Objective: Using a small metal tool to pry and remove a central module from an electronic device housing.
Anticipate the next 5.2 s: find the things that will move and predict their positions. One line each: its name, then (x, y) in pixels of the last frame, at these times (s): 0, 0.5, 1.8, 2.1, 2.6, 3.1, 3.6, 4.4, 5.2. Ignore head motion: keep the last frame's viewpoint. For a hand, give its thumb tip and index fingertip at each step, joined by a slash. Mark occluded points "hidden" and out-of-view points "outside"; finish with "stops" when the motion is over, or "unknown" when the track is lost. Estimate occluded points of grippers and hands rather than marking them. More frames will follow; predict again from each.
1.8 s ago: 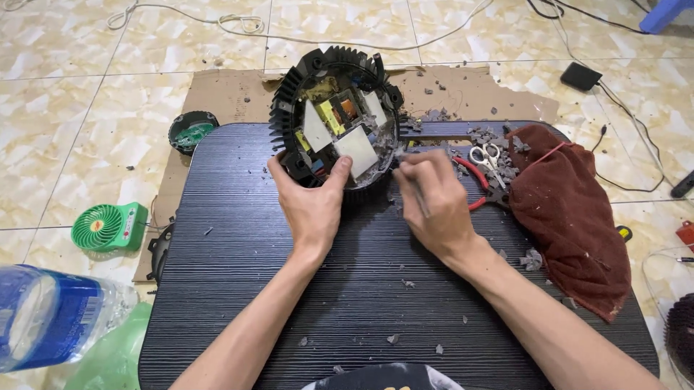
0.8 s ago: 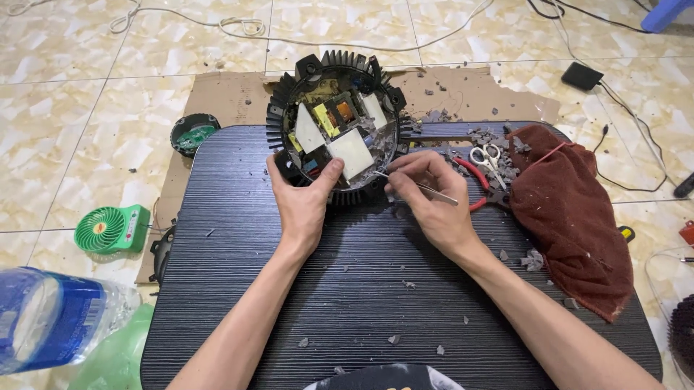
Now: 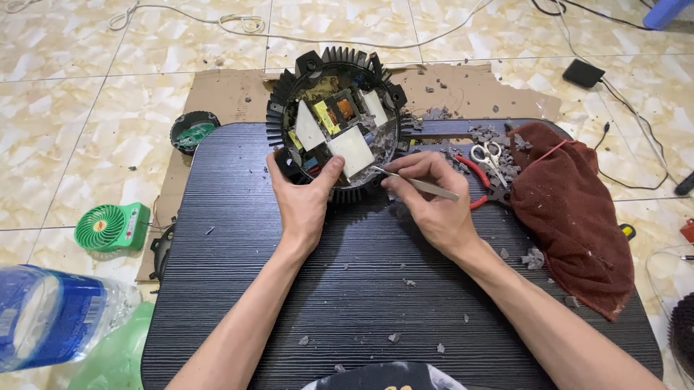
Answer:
metal tweezers: (418, 184) (405, 196) (422, 184) (415, 192) (410, 202) (400, 206) (427, 191) (425, 185) (401, 197)
left hand: (333, 165)/(283, 156) (334, 164)/(283, 156) (334, 162)/(283, 153) (339, 160)/(287, 150) (349, 162)/(297, 150) (356, 161)/(300, 146) (345, 164)/(298, 157) (345, 168)/(294, 155) (352, 162)/(302, 153)
right hand: (386, 179)/(400, 176) (379, 180)/(386, 191) (389, 181)/(394, 182) (386, 182)/(388, 189) (388, 182)/(391, 193) (391, 184)/(389, 190) (401, 170)/(410, 176) (397, 161)/(396, 180) (381, 177)/(392, 183)

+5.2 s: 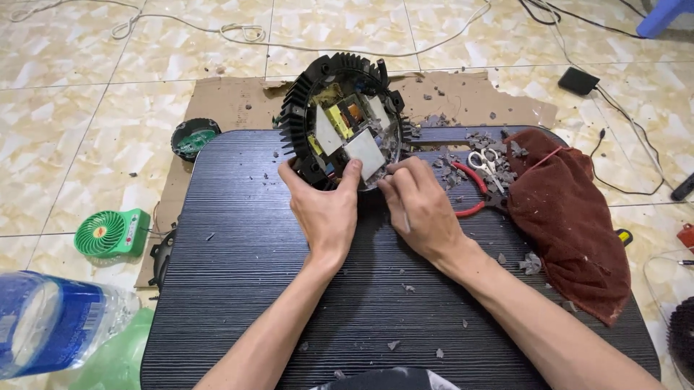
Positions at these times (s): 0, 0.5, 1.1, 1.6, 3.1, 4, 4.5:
round black finned housing with circuit board: (344, 126) (344, 126) (353, 125) (349, 124) (358, 119) (355, 123) (350, 127)
metal tweezers: (399, 203) (424, 184) (410, 203) (421, 184) (406, 196) (424, 203) (426, 193)
left hand: (351, 168)/(302, 160) (348, 174)/(296, 162) (364, 173)/(312, 160) (355, 169)/(305, 154) (367, 163)/(316, 145) (366, 170)/(314, 155) (348, 170)/(303, 158)
right hand: (380, 182)/(390, 189) (393, 171)/(406, 184) (385, 184)/(400, 197) (388, 182)/(402, 190) (383, 178)/(394, 185) (400, 180)/(414, 190) (397, 174)/(410, 175)

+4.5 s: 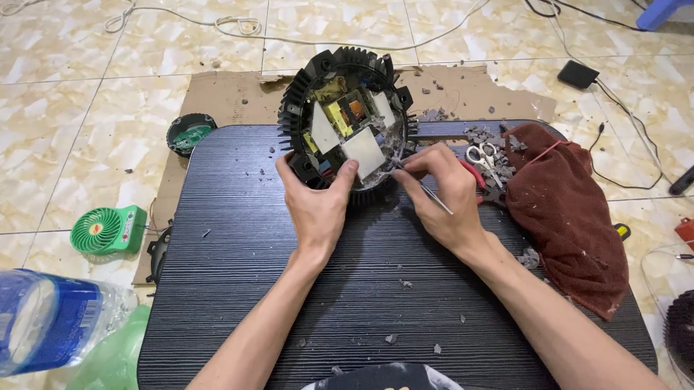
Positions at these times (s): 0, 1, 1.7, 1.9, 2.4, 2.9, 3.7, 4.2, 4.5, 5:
metal tweezers: (424, 190) (426, 176) (421, 180) (422, 181) (409, 192) (402, 205) (423, 181) (417, 190) (414, 186) (404, 205)
left hand: (345, 166)/(299, 154) (316, 141)/(298, 146) (319, 165)/(291, 145) (323, 165)/(290, 140) (343, 165)/(294, 140) (350, 163)/(295, 139) (347, 162)/(293, 139) (352, 161)/(295, 139) (350, 162)/(294, 142) (358, 161)/(296, 143)
right hand: (395, 170)/(408, 171) (396, 174)/(404, 169) (393, 172)/(408, 169) (396, 168)/(407, 166) (379, 180)/(388, 188) (372, 186)/(387, 201) (389, 181)/(402, 189) (382, 184)/(400, 198) (378, 179)/(399, 191) (379, 181)/(393, 197)

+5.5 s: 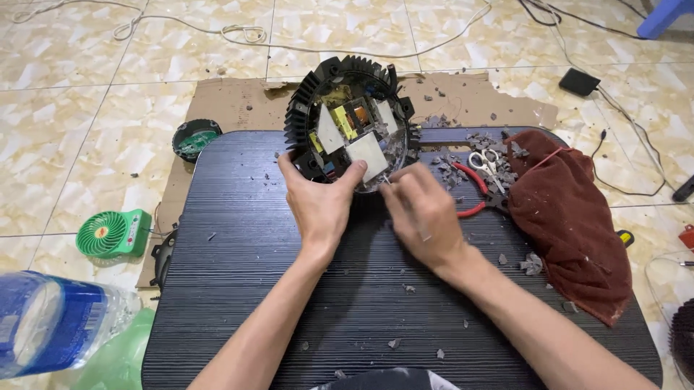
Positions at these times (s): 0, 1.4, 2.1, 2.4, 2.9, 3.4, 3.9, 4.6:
metal tweezers: (408, 210) (423, 192) (403, 206) (400, 214) (399, 214) (421, 199) (422, 198) (437, 200)
left hand: (359, 167)/(301, 152) (351, 175)/(294, 153) (356, 174)/(294, 156) (363, 173)/(302, 157) (373, 171)/(313, 153) (352, 170)/(297, 150) (346, 176)/(292, 158) (344, 173)/(297, 158)
right hand: (382, 186)/(393, 200) (389, 177)/(394, 178) (383, 185)/(387, 192) (382, 187)/(390, 199) (389, 187)/(394, 202) (389, 181)/(403, 178) (391, 179)/(405, 173) (408, 176)/(422, 175)

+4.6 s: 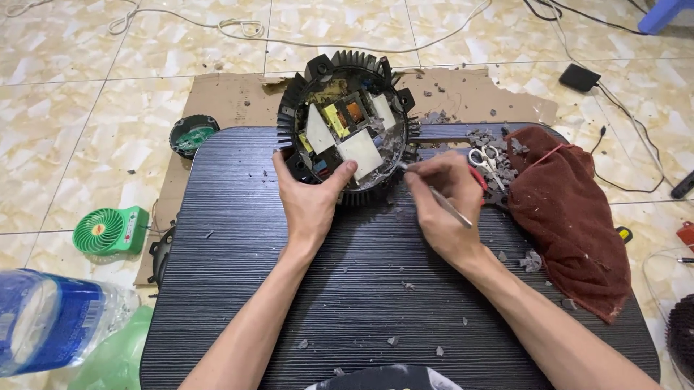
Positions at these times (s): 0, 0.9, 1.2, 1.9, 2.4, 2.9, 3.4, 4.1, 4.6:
metal tweezers: (437, 197) (426, 184) (419, 174) (432, 164) (428, 154) (428, 147) (429, 158) (406, 188) (430, 177)
left hand: (343, 170)/(295, 154) (327, 161)/(297, 154) (323, 156)/(298, 152) (334, 150)/(273, 152) (335, 150)/(274, 153) (334, 157)/(291, 149) (335, 151)/(279, 153) (339, 156)/(297, 152) (327, 160)/(296, 161)
right hand: (408, 173)/(422, 172) (396, 172)/(409, 167) (393, 172)/(417, 160) (403, 160)/(431, 153) (400, 152)/(420, 151) (397, 149)/(418, 148) (395, 170)/(406, 158) (393, 180)/(395, 182) (401, 170)/(414, 175)

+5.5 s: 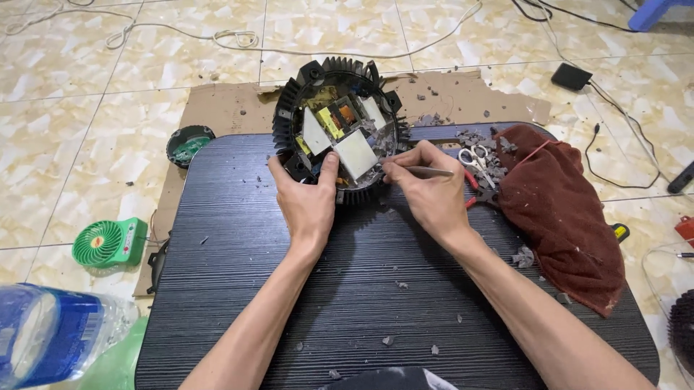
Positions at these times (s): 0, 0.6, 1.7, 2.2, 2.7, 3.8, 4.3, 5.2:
metal tweezers: (419, 170) (409, 167) (419, 163) (414, 153) (411, 151) (411, 141) (398, 130) (392, 130)
left hand: (332, 162)/(283, 156) (340, 154)/(286, 142) (311, 167)/(289, 153) (318, 149)/(299, 138) (340, 155)/(282, 144) (342, 157)/(281, 149) (342, 158)/(286, 150) (342, 152)/(280, 146)
right hand: (381, 166)/(393, 167) (381, 169)/(385, 171) (383, 162)/(395, 164) (377, 157)/(385, 161) (373, 154)/(379, 158) (388, 135)/(391, 142) (371, 141)/(375, 149) (366, 134)/(366, 154)

